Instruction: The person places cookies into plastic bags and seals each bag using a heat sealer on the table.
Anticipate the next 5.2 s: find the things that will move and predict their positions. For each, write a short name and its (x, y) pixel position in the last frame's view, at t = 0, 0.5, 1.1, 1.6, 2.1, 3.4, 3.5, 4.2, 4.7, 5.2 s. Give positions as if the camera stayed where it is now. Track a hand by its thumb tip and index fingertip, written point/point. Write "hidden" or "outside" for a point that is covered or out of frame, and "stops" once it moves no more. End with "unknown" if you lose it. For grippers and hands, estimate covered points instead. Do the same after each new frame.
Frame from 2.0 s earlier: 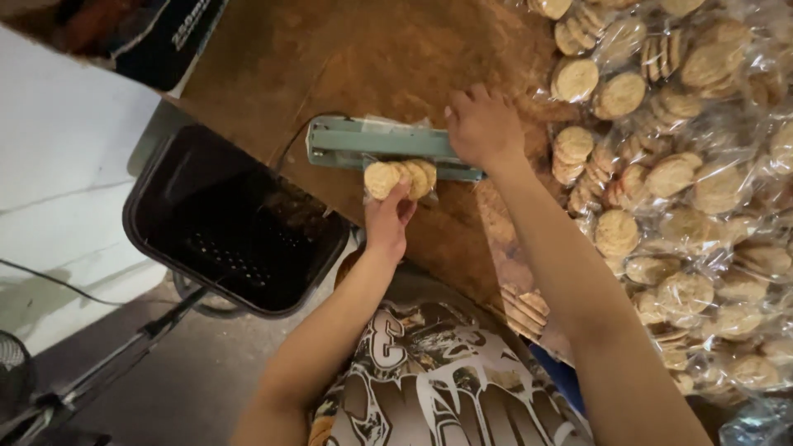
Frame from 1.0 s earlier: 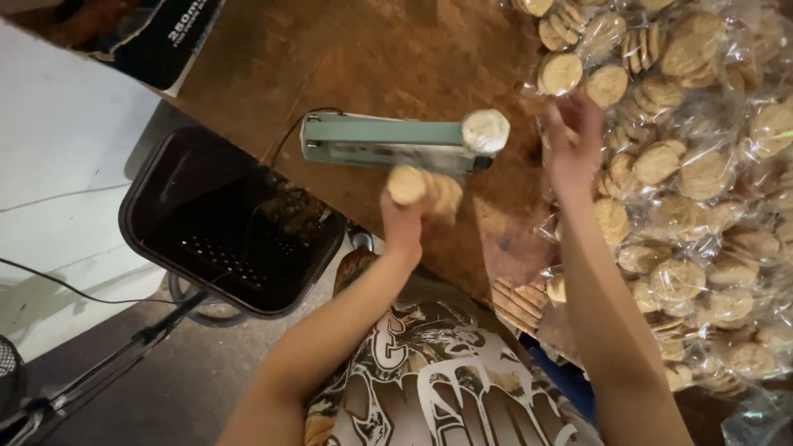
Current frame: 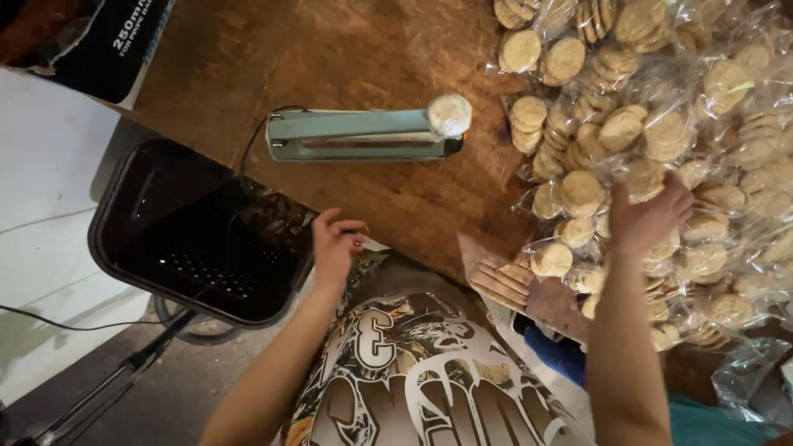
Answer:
clear bag of cookies: (642, 180) (481, 219) (452, 227) (449, 229) (444, 220) (364, 172) (362, 173) (370, 168) (377, 214) (272, 238)
clear bag of cookies: (669, 134) (669, 134) (669, 134) (669, 134) (669, 134) (669, 134) (669, 134) (669, 134) (669, 134) (654, 141)
left hand: (352, 244)/(338, 213) (463, 246)/(467, 204) (442, 227)/(454, 202) (449, 230)/(450, 197) (445, 219)/(442, 198) (358, 170)/(347, 165) (358, 169)/(348, 165) (378, 165)/(354, 166) (382, 227)/(360, 199) (287, 247)/(275, 253)
right hand: (620, 180)/(654, 172) (538, 225)/(535, 231) (473, 240)/(471, 231) (484, 214)/(474, 223) (473, 212)/(457, 174) (410, 98)/(411, 58) (409, 99)/(408, 61) (444, 83)/(445, 65) (699, 103)/(716, 101) (718, 119)/(725, 118)

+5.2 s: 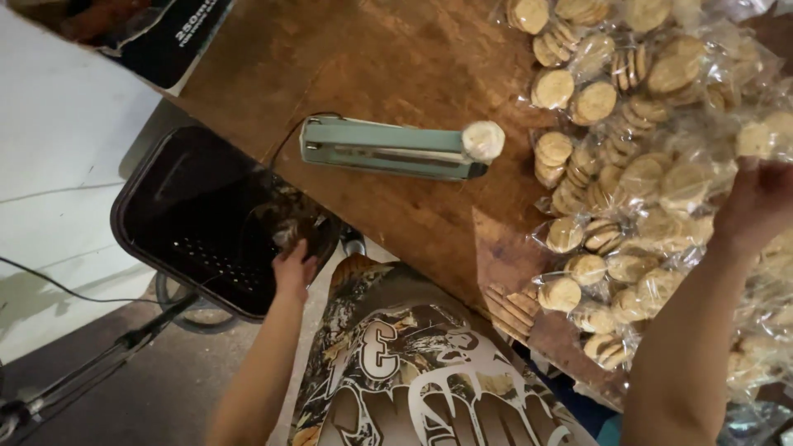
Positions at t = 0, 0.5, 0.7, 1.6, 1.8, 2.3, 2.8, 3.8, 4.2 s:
clear bag of cookies: (685, 185) (636, 200) (504, 223) (475, 231) (470, 227) (478, 243) (439, 201) (393, 183) (393, 182)
left hand: (301, 243)/(288, 247) (461, 257)/(464, 231) (497, 241)/(501, 198) (468, 237)/(481, 221) (467, 232)/(476, 214) (477, 254)/(489, 223) (444, 201)/(440, 188) (394, 180)/(387, 174) (393, 181)/(380, 177)
right hand: (746, 170)/(754, 170) (689, 194)/(688, 195) (564, 219)/(563, 221) (499, 233)/(503, 227) (500, 238)/(504, 238) (504, 257)/(497, 213) (565, 158)/(580, 124) (444, 119)/(445, 87) (444, 120)/(447, 80)

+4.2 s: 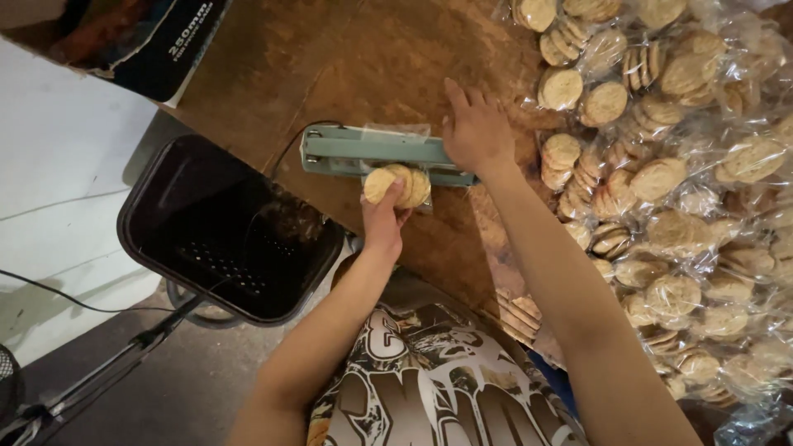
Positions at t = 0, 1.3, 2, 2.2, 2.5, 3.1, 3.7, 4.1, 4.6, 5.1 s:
clear bag of cookies: (396, 186) (337, 224) hidden hidden hidden hidden hidden hidden hidden hidden
clear bag of cookies: (658, 178) (658, 178) (504, 228) (489, 245) (467, 241) (419, 191) (397, 179) (399, 185) (398, 179) (381, 246)
left hand: (396, 183)/(383, 179) (336, 229)/(327, 217) (500, 252)/(506, 215) (487, 249)/(499, 221) (470, 243)/(479, 225) (423, 190)/(411, 178) (397, 176)/(398, 171) (400, 178)/(399, 175) (408, 176)/(392, 166) (378, 251)/(377, 240)
right hand: (448, 121)/(450, 80) (735, 181)/(735, 181) (582, 237)/(571, 241) (520, 271)/(525, 221) (501, 262)/(491, 238) (575, 126)/(576, 106) (451, 112)/(450, 91) (454, 120)/(452, 86) (457, 120)/(458, 93) (677, 130)/(698, 123)

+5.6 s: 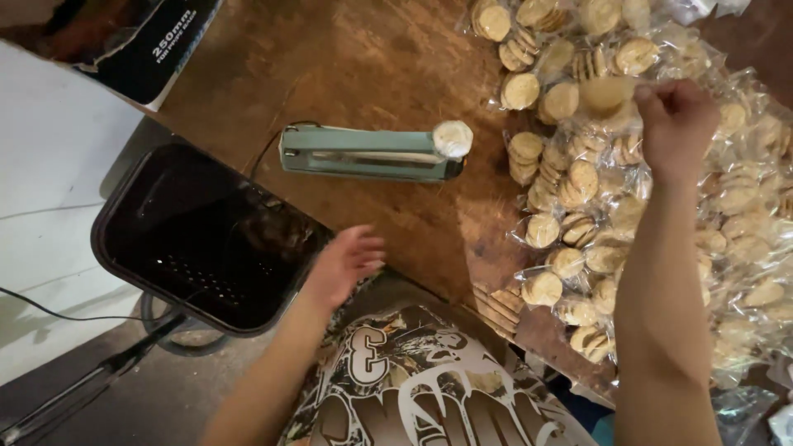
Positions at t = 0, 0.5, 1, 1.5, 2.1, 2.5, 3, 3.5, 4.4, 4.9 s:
clear bag of cookies: (607, 98) (465, 234) (450, 237) (451, 234) (379, 176) (383, 177) (383, 177) (386, 172) (388, 227) hidden
left hand: (347, 234)/(367, 231) (440, 221)/(476, 225) (445, 237)/(450, 217) (448, 229)/(453, 220) (374, 174)/(366, 170) (379, 177)/(370, 177) (380, 176)/(371, 175) (385, 173)/(373, 173) (380, 235)/(378, 220) (308, 255)/(309, 250)
right hand: (645, 96)/(645, 101) (525, 277)/(514, 261) (478, 237)/(468, 218) (468, 226)/(464, 197) (445, 124)/(437, 102) (430, 108)/(427, 95) (430, 111)/(431, 91) (434, 112)/(435, 98) (482, 218)/(473, 201) (529, 182)/(539, 163)

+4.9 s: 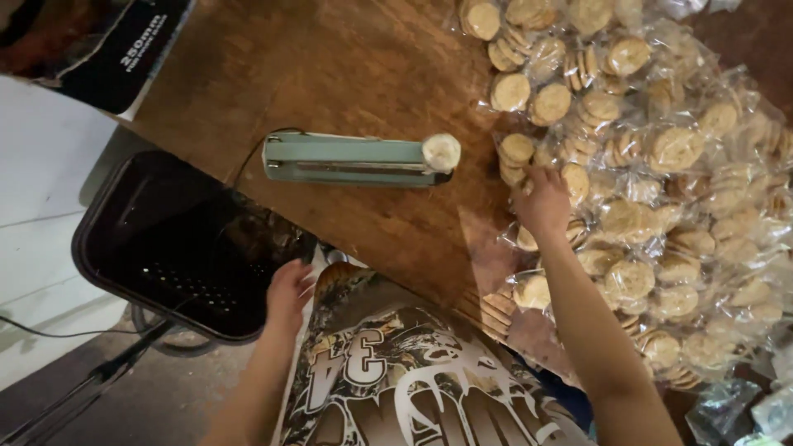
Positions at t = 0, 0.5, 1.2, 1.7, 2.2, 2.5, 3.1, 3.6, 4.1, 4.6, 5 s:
clear bag of cookies: (515, 159) (512, 149) (464, 207) (454, 229) (451, 247) (442, 234) (360, 186) (362, 193) (360, 192) (369, 194) (292, 264)
left hand: (296, 266)/(297, 260) (350, 259)/(353, 252) (346, 263)/(351, 255) (419, 250)/(414, 240) (452, 249)/(468, 221) (439, 237)/(448, 220) (357, 190)/(349, 180) (358, 196)/(356, 194) (354, 196)/(346, 193) (373, 196)/(350, 189) (296, 271)/(283, 257)
right hand: (518, 187)/(527, 168) (495, 170)/(515, 142) (449, 224)/(458, 200) (463, 212)/(471, 212) (505, 249)/(499, 241) (475, 219)/(483, 217) (453, 124)/(459, 105) (412, 125)/(416, 98) (414, 127)/(417, 105) (454, 99)/(463, 82) (533, 52)/(543, 33)

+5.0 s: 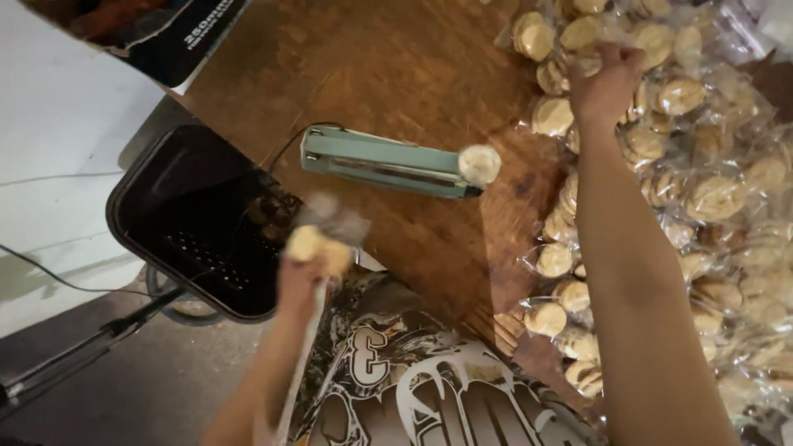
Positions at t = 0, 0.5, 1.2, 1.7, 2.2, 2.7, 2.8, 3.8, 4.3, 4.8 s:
clear bag of cookies: (585, 35) (563, 178) (478, 248) (412, 203) (395, 191) (399, 188) (400, 190) (391, 257) hidden hidden
clear bag of cookies: (533, 36) (533, 36) (533, 36) (533, 36) (533, 36) (533, 36) (533, 36) (533, 36) (510, 84) (513, 260)
left hand: (321, 257)/(310, 243) (419, 236)/(446, 251) (469, 242)/(476, 231) (407, 203)/(400, 196) (389, 190)/(386, 186) (393, 191)/(389, 189) (393, 192)/(389, 190) (386, 271)/(384, 247) (354, 270)/(353, 256) (484, 241)/(512, 247)
right hand: (582, 69)/(596, 51) (633, 132)/(624, 142) (515, 245)/(506, 213) (563, 154)/(563, 127) (445, 128)/(446, 109) (450, 132)/(453, 100) (450, 133)/(453, 99) (540, 71)/(567, 51) (540, 95)/(548, 95) (530, 263)/(549, 254)

